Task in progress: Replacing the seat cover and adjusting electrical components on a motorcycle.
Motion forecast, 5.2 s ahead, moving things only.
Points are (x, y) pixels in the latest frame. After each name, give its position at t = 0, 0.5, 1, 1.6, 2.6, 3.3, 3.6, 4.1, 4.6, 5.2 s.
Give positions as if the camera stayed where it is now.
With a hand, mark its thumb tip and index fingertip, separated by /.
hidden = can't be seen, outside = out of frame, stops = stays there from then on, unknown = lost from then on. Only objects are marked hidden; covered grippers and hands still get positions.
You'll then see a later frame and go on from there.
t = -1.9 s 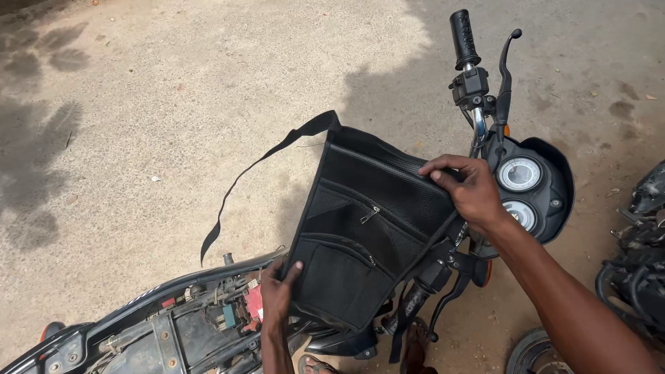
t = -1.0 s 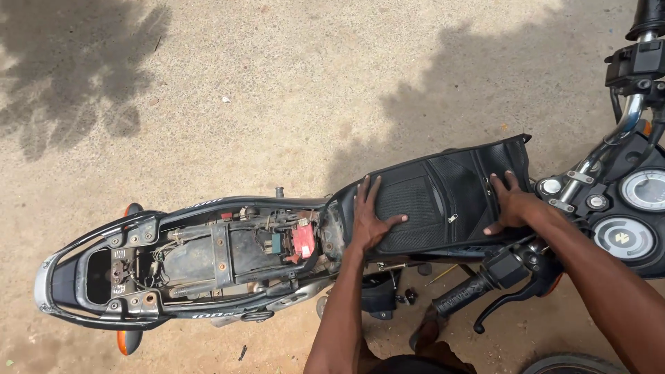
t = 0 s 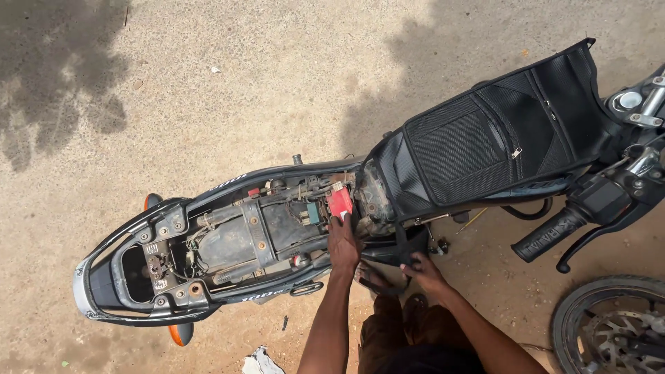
left hand: (352, 235)/(344, 215) (347, 188)/(343, 180) (376, 211)/(375, 209) (369, 212)/(374, 210) (371, 202)/(371, 201) (371, 225)/(386, 215) (388, 222)/(394, 208) (389, 214)/(398, 206) (417, 234)/(426, 224) (459, 241)/(450, 223)
right hand: (401, 266)/(406, 259) (420, 284)/(408, 267) (390, 245)/(392, 246) (374, 234)/(378, 237) (376, 237)/(372, 235) (397, 239)/(390, 249) (418, 235)/(417, 231) (384, 227)/(391, 219) (407, 241)/(407, 232) (436, 246)/(443, 249)

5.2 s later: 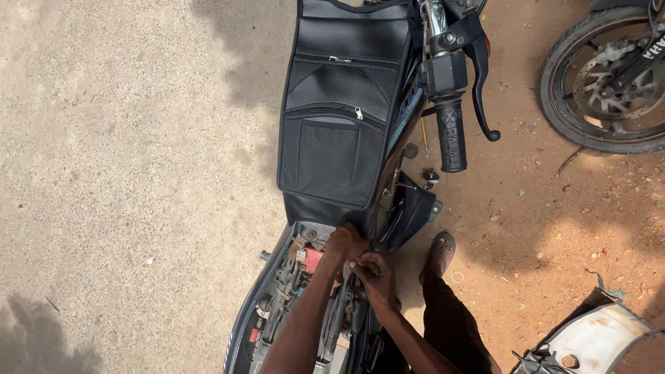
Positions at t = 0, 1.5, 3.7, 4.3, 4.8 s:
black zippered tank cover with straps: (332, 116) (332, 116) (326, 167) (332, 159) (321, 155)
left hand: (367, 242)/(351, 234) (363, 247)/(352, 243) (345, 64)/(323, 42) (336, 52)/(320, 43) (363, 48)/(333, 37)

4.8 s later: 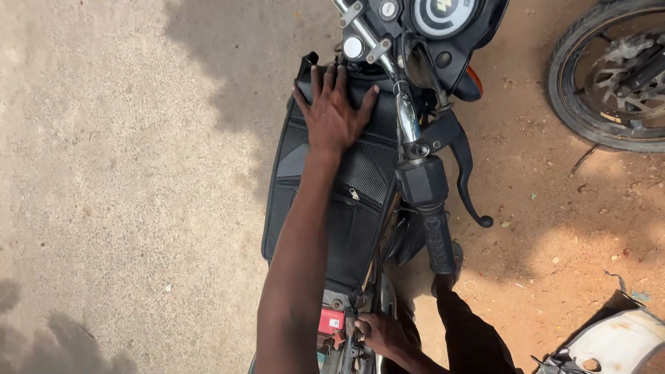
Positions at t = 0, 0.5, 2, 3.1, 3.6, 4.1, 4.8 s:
black zippered tank cover with straps: (328, 195) (333, 175) (355, 156) (346, 186) (352, 166) (347, 169) (339, 165)
left hand: (376, 94)/(338, 72) (368, 79)/(346, 54) (391, 237)/(378, 196) (363, 73)/(349, 57) (365, 62)/(360, 57) (357, 60)/(351, 60) (350, 45)/(343, 49)
right hand: (360, 329)/(364, 327) (363, 308)/(368, 320) (363, 273)/(371, 280) unknown

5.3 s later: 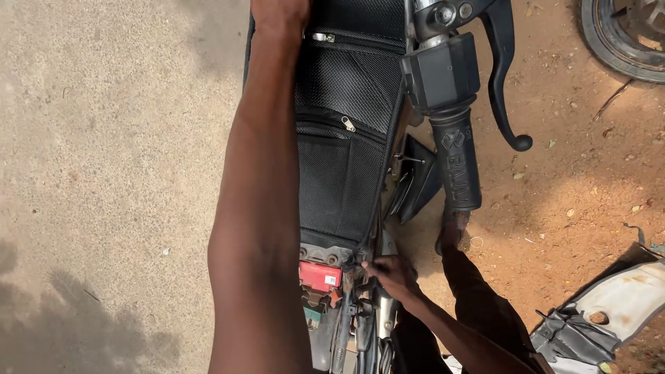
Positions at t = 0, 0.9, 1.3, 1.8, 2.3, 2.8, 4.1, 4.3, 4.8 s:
black zippered tank cover with straps: (316, 127) (323, 193) stops
right hand: (362, 262)/(370, 277) (354, 265)/(353, 260) (351, 273)/(351, 261) (345, 259)/(345, 246) (346, 276)/(348, 264) (348, 276)/(348, 268) (352, 269)/(355, 267) (347, 273)/(349, 265) (360, 263)/(358, 269)

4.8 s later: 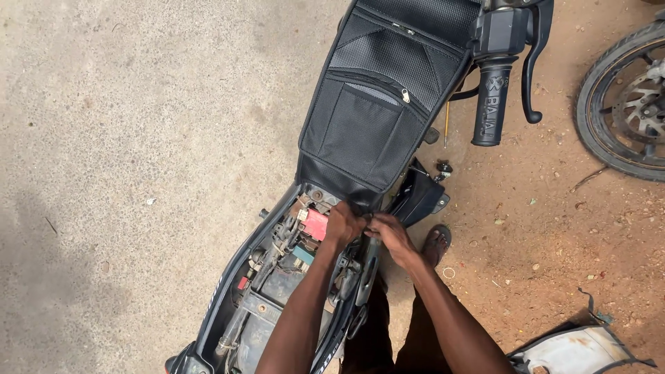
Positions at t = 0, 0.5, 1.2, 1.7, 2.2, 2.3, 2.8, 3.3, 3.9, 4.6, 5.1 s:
left hand: (367, 216)/(355, 216) (358, 209)/(355, 210) (345, 204)/(336, 201) (337, 194)/(324, 200) (294, 220)/(285, 217) (287, 238)/(282, 239) (301, 229)/(293, 224) (291, 224)/(294, 216) (295, 221)/(294, 215) (283, 278)/(268, 283) (295, 298)/(303, 298)
right hand: (371, 221)/(368, 227) (367, 246)/(364, 233) (367, 215)/(363, 226) (362, 218)/(356, 231) (361, 261)/(365, 260) (335, 257)/(339, 256) (273, 186)/(276, 177) (211, 172)/(225, 157) (207, 154)/(213, 157) (218, 167)/(231, 167) (250, 204)/(249, 202)

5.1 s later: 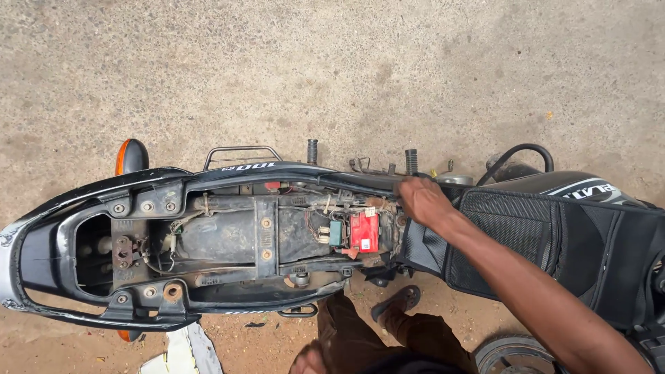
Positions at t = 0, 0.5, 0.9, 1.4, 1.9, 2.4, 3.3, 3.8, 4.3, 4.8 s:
left hand: (345, 297)/(341, 296) (382, 218)/(389, 217) (381, 220)/(387, 219) (386, 222)/(389, 212) (391, 217)/(396, 211) (391, 218)/(395, 217) (391, 222)/(393, 219) (398, 222)/(401, 220) (400, 232)/(399, 216) (387, 247)/(393, 238)
right hand: (403, 195)/(400, 189) (392, 212)/(389, 204) (392, 207)/(394, 207) (400, 210)/(394, 197) (404, 210)/(397, 197) (409, 191)/(411, 192) (403, 214)/(400, 204) (411, 216)/(406, 204) (418, 216)/(407, 203) (410, 201)/(411, 196)

